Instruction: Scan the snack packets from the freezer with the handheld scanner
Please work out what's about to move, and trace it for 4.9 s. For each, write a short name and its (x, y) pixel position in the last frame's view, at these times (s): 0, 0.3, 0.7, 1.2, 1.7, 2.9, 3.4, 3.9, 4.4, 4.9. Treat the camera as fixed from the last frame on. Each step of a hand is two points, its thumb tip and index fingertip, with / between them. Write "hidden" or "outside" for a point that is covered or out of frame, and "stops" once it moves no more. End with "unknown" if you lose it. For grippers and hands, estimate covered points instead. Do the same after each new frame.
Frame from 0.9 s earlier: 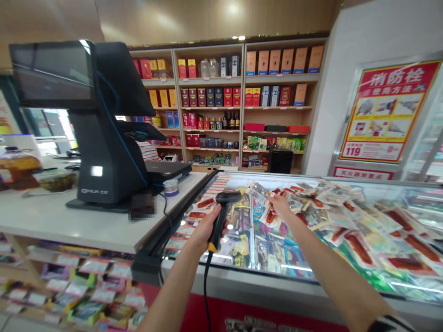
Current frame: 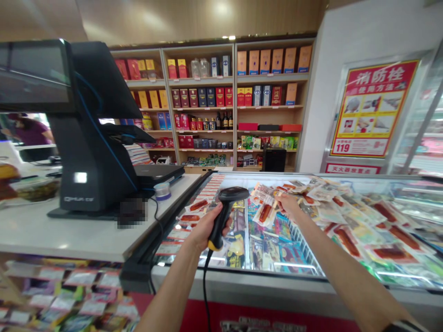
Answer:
black and yellow barcode scanner: (224, 212) (226, 211) (225, 211) (181, 226) (195, 224) (228, 207) (236, 204) (181, 218) (190, 224) (220, 215)
clear packet of red snack: (263, 195) (269, 194) (281, 189) (192, 236) stops
clear packet of red snack: hidden hidden hidden hidden hidden (270, 189) (275, 188) (203, 236) (225, 224) (256, 198)
left hand: (222, 206)/(231, 213) (223, 204)/(230, 214) (222, 205)/(228, 216) (180, 220)/(186, 231) (193, 217)/(202, 225) (228, 198)/(234, 208) (235, 197)/(241, 208) (181, 211)/(189, 221) (189, 217)/(198, 224) (220, 209)/(226, 219)

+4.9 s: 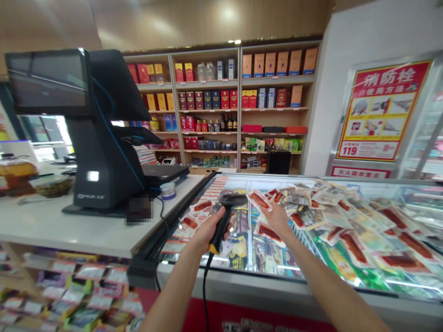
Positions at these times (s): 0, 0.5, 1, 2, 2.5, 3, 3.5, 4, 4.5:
black and yellow barcode scanner: (224, 216) (217, 211) (178, 223) (223, 220) (230, 220) (229, 215) (176, 220) (164, 229) (205, 221)
clear packet of red snack: (198, 233) (198, 233) (198, 233) (259, 196) (267, 193) (273, 193) (256, 199) hidden hidden
clear packet of red snack: (260, 200) (291, 191) hidden hidden hidden hidden hidden hidden hidden
clear packet of red snack: (190, 222) (190, 222) (190, 222) (190, 222) (190, 222) (190, 222) (190, 222) (177, 221) (234, 202)
left hand: (224, 209)/(229, 220) (216, 204)/(222, 212) (179, 216)/(186, 224) (223, 212)/(229, 221) (230, 212)/(235, 223) (230, 208)/(232, 220) (177, 212)/(184, 221) (165, 221)/(174, 229) (205, 213)/(210, 225)
right hand: (262, 207)/(267, 208) (291, 196)/(299, 198) (230, 214)/(236, 219) (265, 198)/(266, 197) (269, 196)/(273, 193) (275, 196)/(277, 196) (274, 191)/(275, 188) (201, 224)/(206, 221) (246, 207)/(248, 201)

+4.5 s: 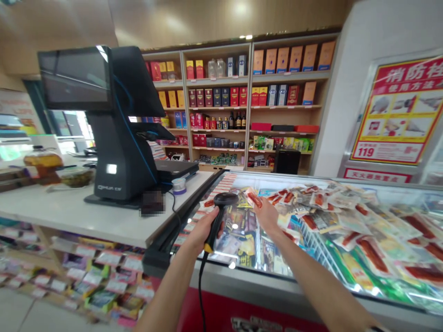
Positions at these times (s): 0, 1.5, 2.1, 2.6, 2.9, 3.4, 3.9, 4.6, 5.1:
black and yellow barcode scanner: (217, 217) (186, 220) (206, 217) (219, 215) (225, 214) (244, 210) (251, 206) (255, 210) (298, 216)
clear packet of red snack: (209, 203) (210, 203) (235, 213) (241, 214) (261, 204) (281, 200) (283, 202) (284, 208) (284, 209)
left hand: (218, 209)/(222, 221) (186, 212)/(193, 222) (206, 209)/(212, 218) (219, 207)/(226, 216) (225, 206)/(230, 218) (245, 201)/(249, 215) (251, 198)/(254, 211) (251, 202)/(256, 214) (280, 223)/(269, 212)
right hand: (257, 205)/(259, 200) (217, 200)/(217, 198) (234, 217)/(236, 209) (237, 220)/(238, 212) (260, 209)/(259, 198) (279, 206)/(282, 195) (281, 207)/(285, 197) (284, 207)/(285, 204) (300, 208)/(292, 209)

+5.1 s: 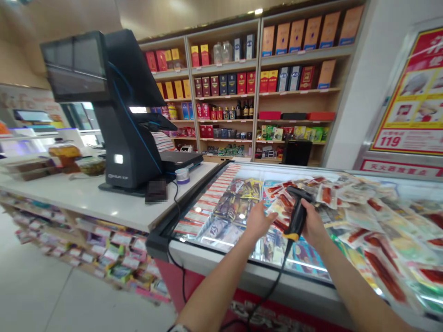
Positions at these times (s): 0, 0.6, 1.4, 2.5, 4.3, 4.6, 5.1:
black and yellow barcode scanner: (298, 209) (305, 209) (269, 207) (294, 198) (319, 198) (319, 199) (309, 203)
clear packet of red snack: (280, 224) (264, 212) (235, 191) (226, 187) hidden (219, 190) (219, 190)
clear packet of red snack: (285, 202) (285, 202) (285, 202) hidden (232, 187) (231, 191) (231, 191)
pale snack packet with printed label: (281, 210) (281, 210) (281, 210) (281, 210) (281, 210) (289, 202) (258, 192)
left hand: (279, 215)/(269, 204) (252, 201)/(254, 203) (232, 194)/(230, 190) (221, 195)/(222, 185) (235, 188)/(229, 183) (293, 209)/(278, 194) (259, 193)/(258, 194)
right hand: (301, 201)/(293, 202) (306, 203)/(296, 200) (268, 198)/(262, 207) (294, 188)/(285, 192) (314, 189)/(309, 192) (314, 188)/(311, 193) (305, 193)/(302, 200)

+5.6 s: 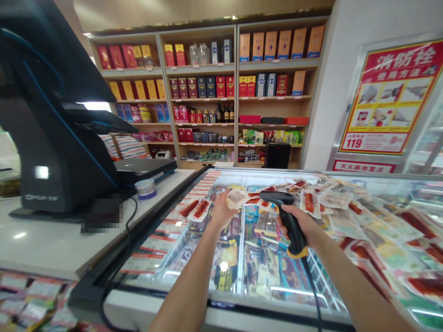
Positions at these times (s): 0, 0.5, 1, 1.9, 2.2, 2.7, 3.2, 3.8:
black and yellow barcode scanner: (289, 219) (287, 219) (286, 218) (284, 216) (283, 219) (291, 219) (277, 230) (304, 212)
pale snack packet with printed label: (236, 198) (236, 198) (240, 195) (237, 209) (236, 203) (230, 202) (217, 201) (208, 201)
left hand: (235, 211)/(231, 191) (231, 209)/(230, 190) (234, 208)/(235, 189) (232, 206)/(229, 211) (230, 199)/(230, 202) (225, 195)/(226, 194) (218, 192)/(222, 188) (211, 205)/(213, 198)

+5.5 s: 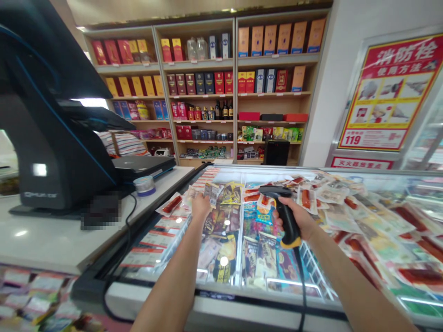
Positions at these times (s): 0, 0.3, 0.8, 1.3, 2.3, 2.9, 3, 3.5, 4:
black and yellow barcode scanner: (284, 212) (292, 206) (285, 210) (282, 215) (295, 206) (287, 210) (287, 210) (303, 202) (299, 204)
clear packet of red snack: (251, 197) (251, 197) (245, 198) (231, 198) (204, 206) stops
clear packet of red snack: (251, 191) (251, 191) (251, 191) (251, 191) (253, 191) (237, 191) (237, 191) (205, 192) (203, 192)
right hand: (280, 200)/(277, 210) (289, 194)/(284, 200) (280, 198)/(279, 208) (277, 202)/(276, 215) (290, 194)/(286, 200) (282, 198)/(278, 210) (282, 198)/(279, 210) (300, 191)/(293, 197) (296, 192)/(291, 198)

